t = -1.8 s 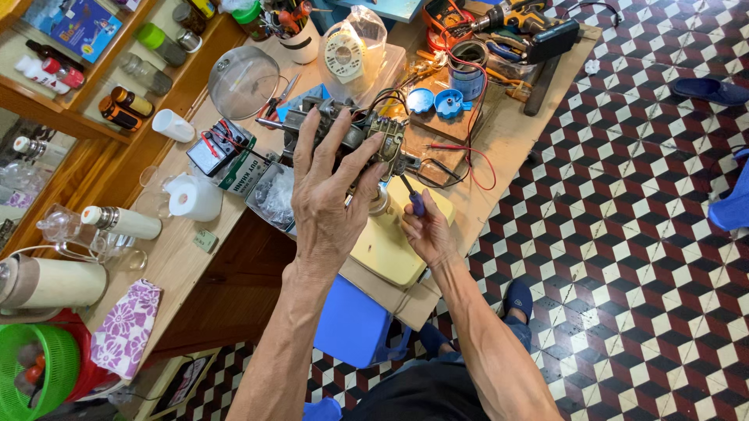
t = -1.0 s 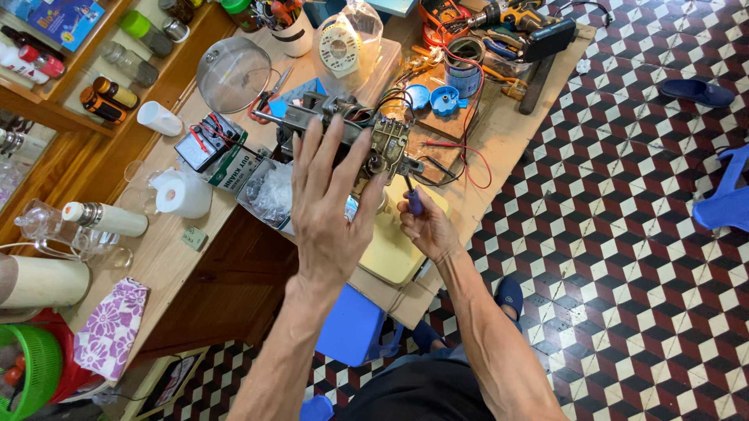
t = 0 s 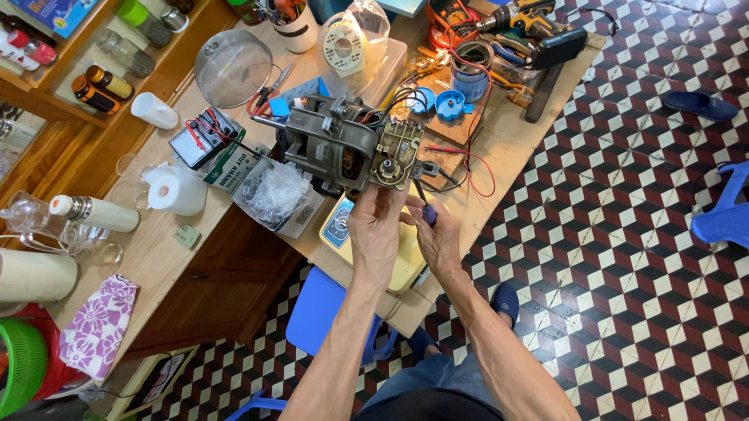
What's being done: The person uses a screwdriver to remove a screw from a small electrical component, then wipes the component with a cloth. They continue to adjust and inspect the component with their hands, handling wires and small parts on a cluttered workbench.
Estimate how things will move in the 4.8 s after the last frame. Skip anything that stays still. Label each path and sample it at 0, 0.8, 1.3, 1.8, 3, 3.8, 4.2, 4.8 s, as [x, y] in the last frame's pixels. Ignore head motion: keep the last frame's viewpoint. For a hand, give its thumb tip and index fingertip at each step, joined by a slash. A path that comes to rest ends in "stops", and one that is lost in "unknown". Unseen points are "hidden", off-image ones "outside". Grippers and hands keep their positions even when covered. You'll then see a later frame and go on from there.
purple-handled screwdriver: [426, 207] [424, 215] [424, 208] [425, 214] [410, 213] hidden hidden hidden
grey fan motor with gearbox: [349, 146] [340, 153] [338, 149] [344, 145] [333, 160] [317, 190] [322, 190] [343, 173]
left hand: [405, 188]/[406, 176] [391, 193]/[406, 184] [394, 190]/[408, 186] [393, 189]/[407, 192] [384, 203]/[404, 197] [358, 225]/[375, 222] [374, 233]/[379, 219] [423, 217]/[417, 216]
right hand: [410, 198]/[419, 208] [415, 205]/[424, 217] [406, 205]/[417, 205] [404, 211]/[410, 213] [399, 221]/[398, 226] [394, 235]/[387, 218] [401, 236]/[390, 224] [411, 217]/[400, 207]

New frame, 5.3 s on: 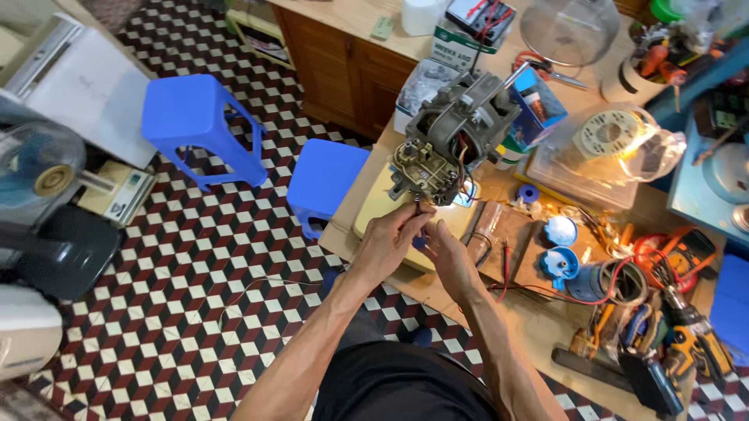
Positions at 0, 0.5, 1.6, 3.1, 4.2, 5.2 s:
grey fan motor with gearbox: [454, 138] [445, 130] [452, 135] [455, 145] [470, 139] [471, 138]
left hand: [423, 219]/[428, 208] [416, 199]/[409, 180] [424, 199]/[420, 183] [417, 208]/[419, 200] [437, 201]/[433, 191] [430, 209]/[431, 198]
right hand: [444, 223]/[418, 214] [433, 216]/[418, 210] [426, 205]/[411, 227] [412, 227]/[404, 217] [401, 235]/[401, 215] [400, 220]/[400, 220]

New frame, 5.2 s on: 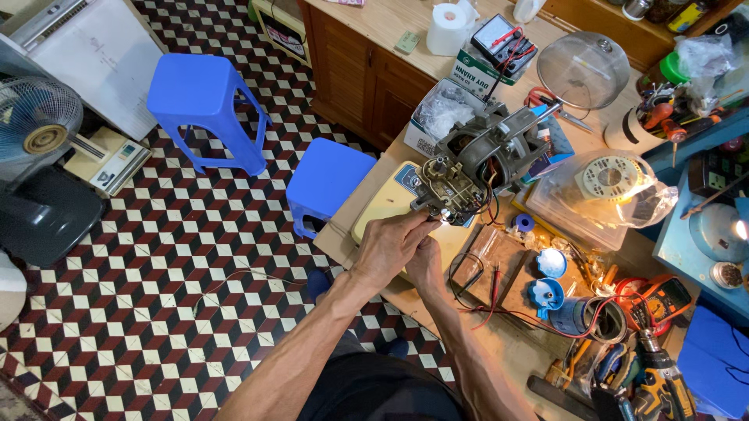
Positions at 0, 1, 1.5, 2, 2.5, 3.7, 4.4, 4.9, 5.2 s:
grey fan motor with gearbox: [480, 164] [476, 163] [477, 167] [477, 167] [471, 159] [437, 163] [435, 149] stops
left hand: [431, 226]/[433, 215] [434, 222]/[424, 214] [433, 231]/[429, 221] [435, 235]/[436, 227] [434, 228]/[430, 218] [403, 222]/[408, 202] [394, 207]/[406, 205] stops
right hand: [397, 231]/[397, 231] [400, 229]/[403, 213] [390, 248]/[391, 230] [407, 243]/[411, 241] [399, 259]/[396, 247] [437, 227]/[415, 236] [430, 233]/[403, 228] [436, 232]/[409, 234] [430, 229]/[417, 219]

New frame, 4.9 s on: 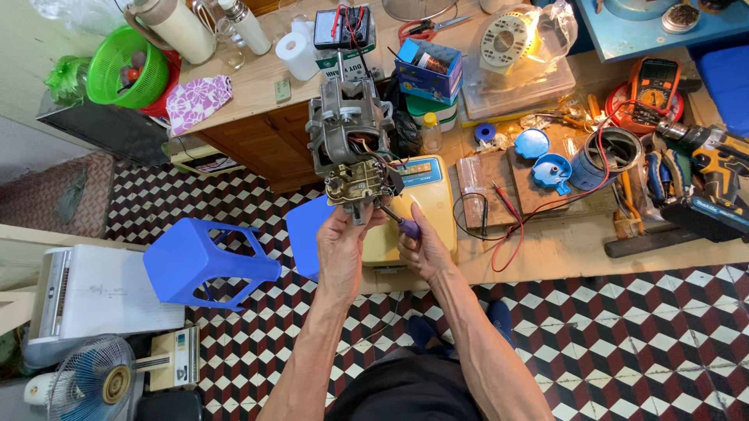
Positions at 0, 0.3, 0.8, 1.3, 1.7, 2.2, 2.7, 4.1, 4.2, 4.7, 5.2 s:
purple-handled screwdriver: [403, 223] [405, 225] [411, 230] stops
grey fan motor with gearbox: [352, 143] [354, 146] [356, 150] [357, 152] [357, 152] [357, 150] [358, 151] [368, 150] stops
left hand: [367, 208]/[376, 199] [368, 211]/[376, 202] [371, 218]/[377, 208] [373, 222]/[378, 214] [372, 224]/[376, 213] [371, 224]/[376, 213] [373, 225]/[378, 215] [374, 220]/[385, 216] [375, 220]/[387, 217] [375, 219]/[387, 216] [375, 230]/[379, 216]
right hand: [420, 201]/[400, 221] [418, 203]/[402, 203] [430, 211]/[407, 206] [428, 213]/[409, 211] [435, 224]/[417, 218] [432, 222]/[412, 216] [425, 227]/[413, 231] [428, 228]/[410, 220] [427, 217]/[406, 217] [425, 208]/[409, 217] [418, 206]/[400, 239]

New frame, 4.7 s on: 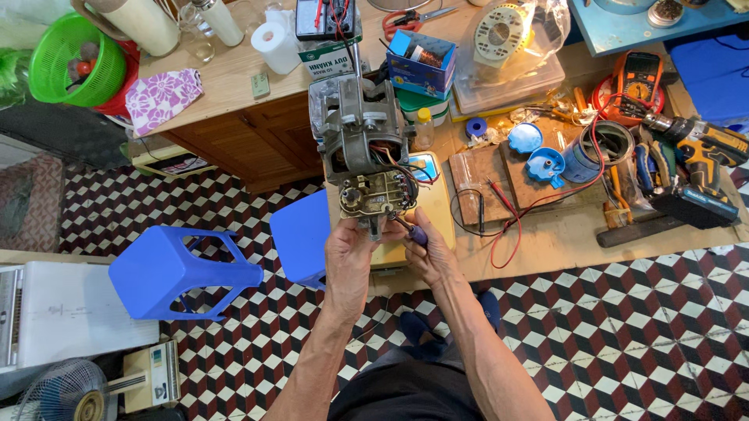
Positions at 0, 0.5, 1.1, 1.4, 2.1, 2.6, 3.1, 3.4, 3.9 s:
grey fan motor with gearbox: [369, 150] [370, 149] [374, 147] [378, 143] [379, 142] [378, 141] [376, 138] stops
left hand: [377, 222]/[387, 217] [377, 234]/[379, 218] [412, 224]/[410, 213] [415, 219]/[408, 211] [410, 222]/[407, 215] [412, 217]/[404, 209] [408, 219]/[404, 210] [404, 220]/[401, 212] [405, 213]/[397, 205]
right hand: [420, 206]/[404, 215] [412, 203]/[395, 239] [444, 208]/[432, 208] [429, 217]/[416, 204] [431, 209]/[423, 203] [429, 213]/[425, 204] [422, 216]/[410, 203] [415, 224]/[409, 202] [395, 217]/[399, 203]

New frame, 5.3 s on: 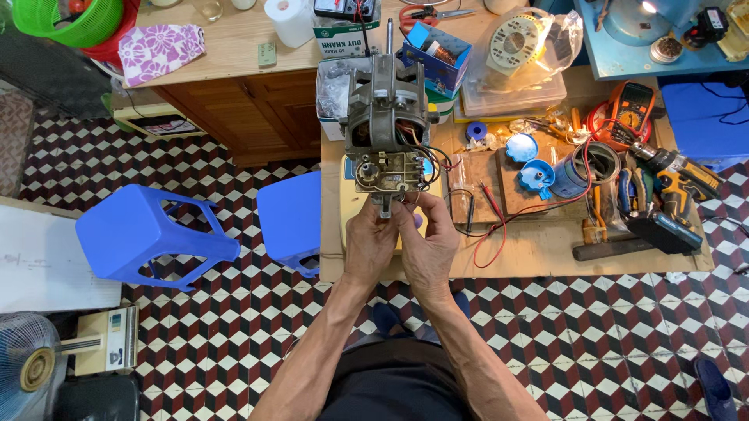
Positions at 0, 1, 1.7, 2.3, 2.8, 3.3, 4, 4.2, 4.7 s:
purple-handled screwdriver: [417, 220] [411, 216] [416, 223] [414, 218] hidden hidden [403, 244] [385, 255] [394, 270]
grey fan motor with gearbox: [387, 126] [388, 126] [391, 127] [391, 126] [390, 125] [389, 123] [383, 120] [378, 120] [364, 120]
left hand: [403, 210]/[401, 197] [398, 208]/[396, 193] [405, 213]/[401, 197] [410, 203]/[403, 191] [401, 214]/[399, 201] [398, 227]/[400, 227] [383, 221]/[385, 219] [339, 204]/[357, 208] [375, 201]/[383, 208]
right hand: [397, 207]/[406, 194] [394, 206]/[404, 197] [395, 203]/[408, 200] [395, 204]/[410, 205] [397, 203]/[410, 199] [403, 202]/[413, 196] [422, 198]/[422, 183] [425, 198]/[419, 183] [409, 189]/[406, 181]

